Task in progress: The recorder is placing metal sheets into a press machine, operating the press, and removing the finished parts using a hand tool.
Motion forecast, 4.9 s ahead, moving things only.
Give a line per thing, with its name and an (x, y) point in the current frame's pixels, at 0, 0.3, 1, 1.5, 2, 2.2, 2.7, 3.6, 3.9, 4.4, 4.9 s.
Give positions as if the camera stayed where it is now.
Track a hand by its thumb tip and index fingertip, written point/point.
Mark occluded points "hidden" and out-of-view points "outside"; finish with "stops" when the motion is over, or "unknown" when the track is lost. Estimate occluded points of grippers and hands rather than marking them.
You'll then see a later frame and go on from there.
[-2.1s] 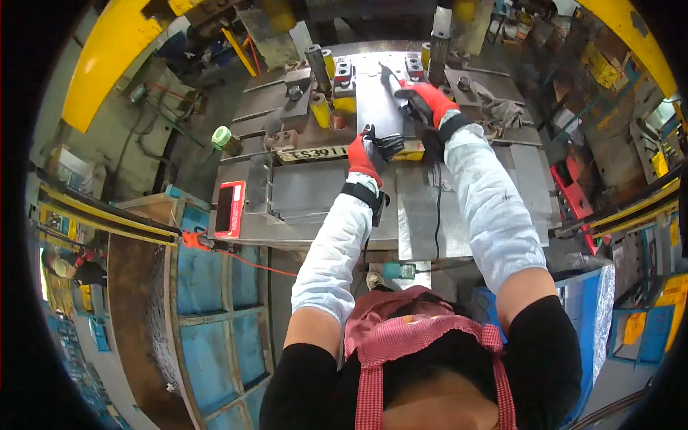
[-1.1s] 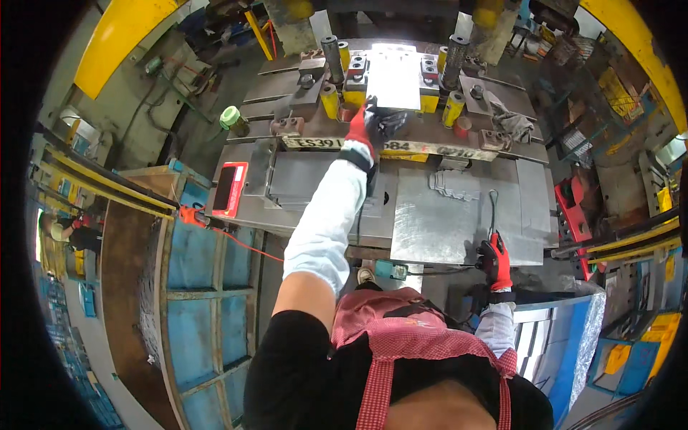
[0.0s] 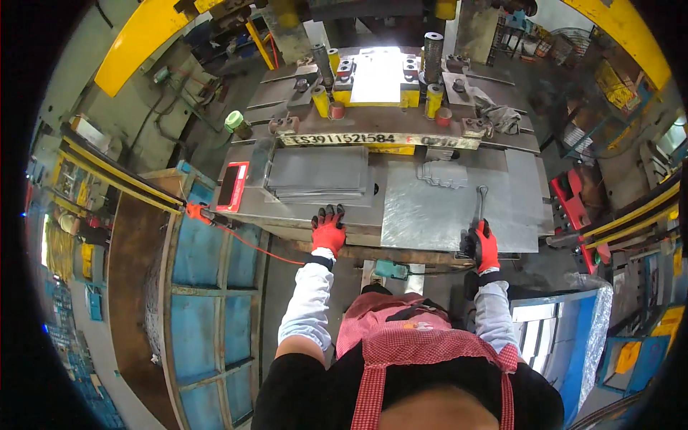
metal pickup tool with red handle: (480, 215) (481, 214) (480, 214) (473, 153) (418, 87) (469, 175) (476, 180) (400, 88) (414, 93) (492, 227) (492, 228)
rectangular metal sheet: (377, 75) (377, 75) (377, 75) (377, 75) (373, 76) (374, 79) (347, 132) (374, 87) stops
small stamped metal part: hidden hidden hidden hidden (388, 59) (444, 136) (443, 172) stops
left hand: (344, 229)/(341, 213) (344, 228)/(340, 213) (341, 227)/(339, 211) (348, 220)/(344, 212) (368, 101)/(380, 99) (372, 97)/(383, 95) (296, 119)/(303, 112) (356, 122)/(380, 126) (360, 119)/(382, 119) (359, 114)/(378, 116) (359, 115)/(374, 115)
right hand: (473, 229)/(476, 225) (474, 230)/(475, 225) (473, 228)/(473, 225) (467, 180)/(472, 164) (421, 112)/(420, 107) (468, 196)/(471, 183) (469, 212)/(476, 185) (408, 97)/(405, 95) (418, 118)/(420, 106) (484, 243)/(492, 232) (490, 238)/(488, 237)

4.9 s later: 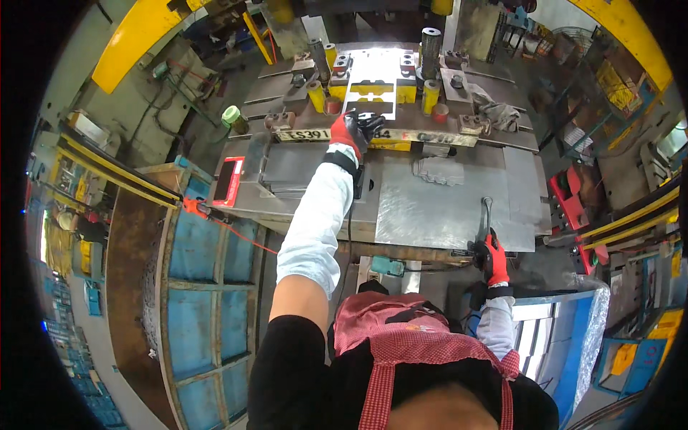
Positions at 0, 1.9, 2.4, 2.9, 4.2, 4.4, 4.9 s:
metal pickup tool with red handle: (488, 227) (389, 69) (460, 198) (488, 173) (481, 165) (408, 164) (361, 150)
rectangular metal sheet: (372, 85) (368, 84) (305, 163) (126, 265) hidden hidden hidden
small stamped metal part: hidden (368, 51) (432, 165) stops
left hand: (354, 110)/(370, 111) (363, 117)/(376, 117) (269, 214)/(279, 204) (149, 272)/(148, 265) (404, 180)/(416, 183) (383, 208)/(395, 207) (305, 184)/(322, 177)
right hand: (486, 237)/(484, 236) (399, 84)/(396, 83) (465, 217)/(464, 208) (476, 185)/(480, 180) (462, 189)/(469, 176) (418, 196)/(419, 166) (380, 174)/(375, 153)

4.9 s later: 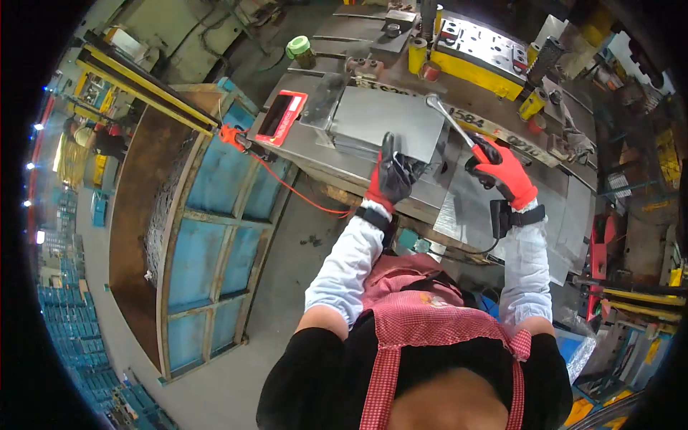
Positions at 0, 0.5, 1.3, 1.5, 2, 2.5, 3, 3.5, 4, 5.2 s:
metal pickup tool with red handle: (462, 133) (517, 190) (522, 137) (544, 170) (537, 254) (537, 252) (536, 252) (536, 252) (541, 164) (533, 219)
rectangular metal sheet: (389, 124) (477, 95) (484, 70) (485, 70) (486, 68) (486, 66) (477, 85) (488, 67) (487, 69) (487, 54)
left hand: (382, 145)/(402, 143) (455, 110)/(463, 101) (465, 91)/(484, 105) (465, 89)/(481, 99) (466, 89)/(475, 88) (463, 89)/(472, 84) (461, 86)/(469, 87) (465, 84)/(475, 87) (463, 85)/(476, 93) (467, 67)/(481, 73)
right hand: (477, 168)/(473, 142) (515, 234)/(518, 201) (525, 170)/(521, 158) (538, 197)/(536, 190) (528, 265)/(526, 264) (531, 265)/(531, 262) (526, 265)/(526, 258) (526, 265)/(526, 258) (533, 199)/(542, 176) (525, 237)/(524, 237)

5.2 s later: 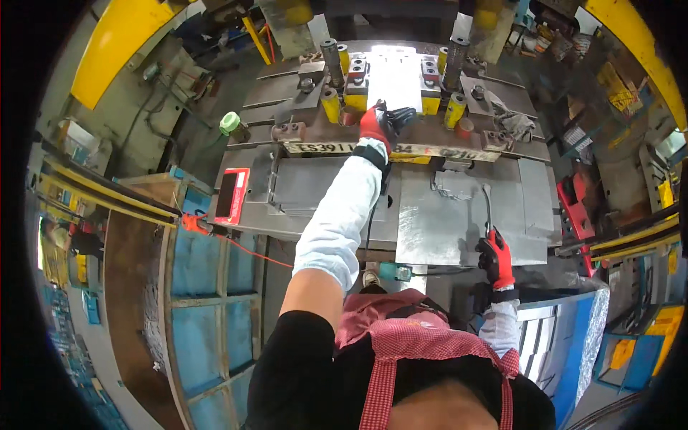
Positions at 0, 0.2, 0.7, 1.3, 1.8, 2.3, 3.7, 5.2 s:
metal pickup tool with red handle: (489, 218) (507, 232) (502, 236) (502, 236) (502, 235) (502, 236) (479, 214) (442, 101)
rectangular metal sheet: (394, 80) (398, 80) (398, 80) (398, 80) (398, 80) (398, 80) (391, 87) (399, 98)
left hand: (379, 99)/(395, 100) (370, 136)/(381, 134) (355, 242)/(353, 220) (354, 241)/(353, 221) (356, 240)/(354, 221) (354, 237)/(354, 218) (389, 128)/(387, 124) (382, 129)/(402, 129)
right hand: (487, 238)/(486, 238) (498, 247)/(497, 249) (496, 248)/(494, 247) (496, 248)/(496, 247) (494, 247)/(495, 246) (497, 249)/(497, 246) (480, 232)/(480, 225) (445, 127)/(443, 112)

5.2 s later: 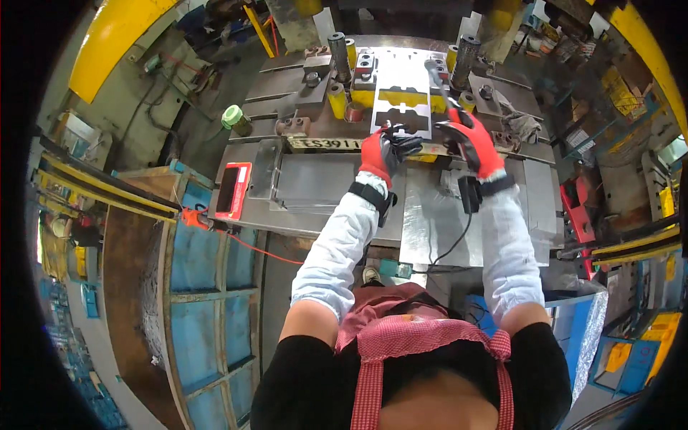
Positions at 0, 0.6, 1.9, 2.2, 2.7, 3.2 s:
metal pickup tool with red handle: (446, 99) (502, 243) (501, 243) (499, 242) (482, 173) (448, 93)
left hand: (384, 125)/(405, 127) (377, 119)/(395, 122) (387, 114)/(397, 107) (383, 125)/(392, 121) (376, 119)/(392, 121) (380, 156)/(381, 156)
right hand: (450, 125)/(447, 110) (497, 263)/(503, 246) (496, 261)/(503, 243) (493, 260)/(497, 244) (483, 205)/(488, 177) (457, 129)/(448, 117)

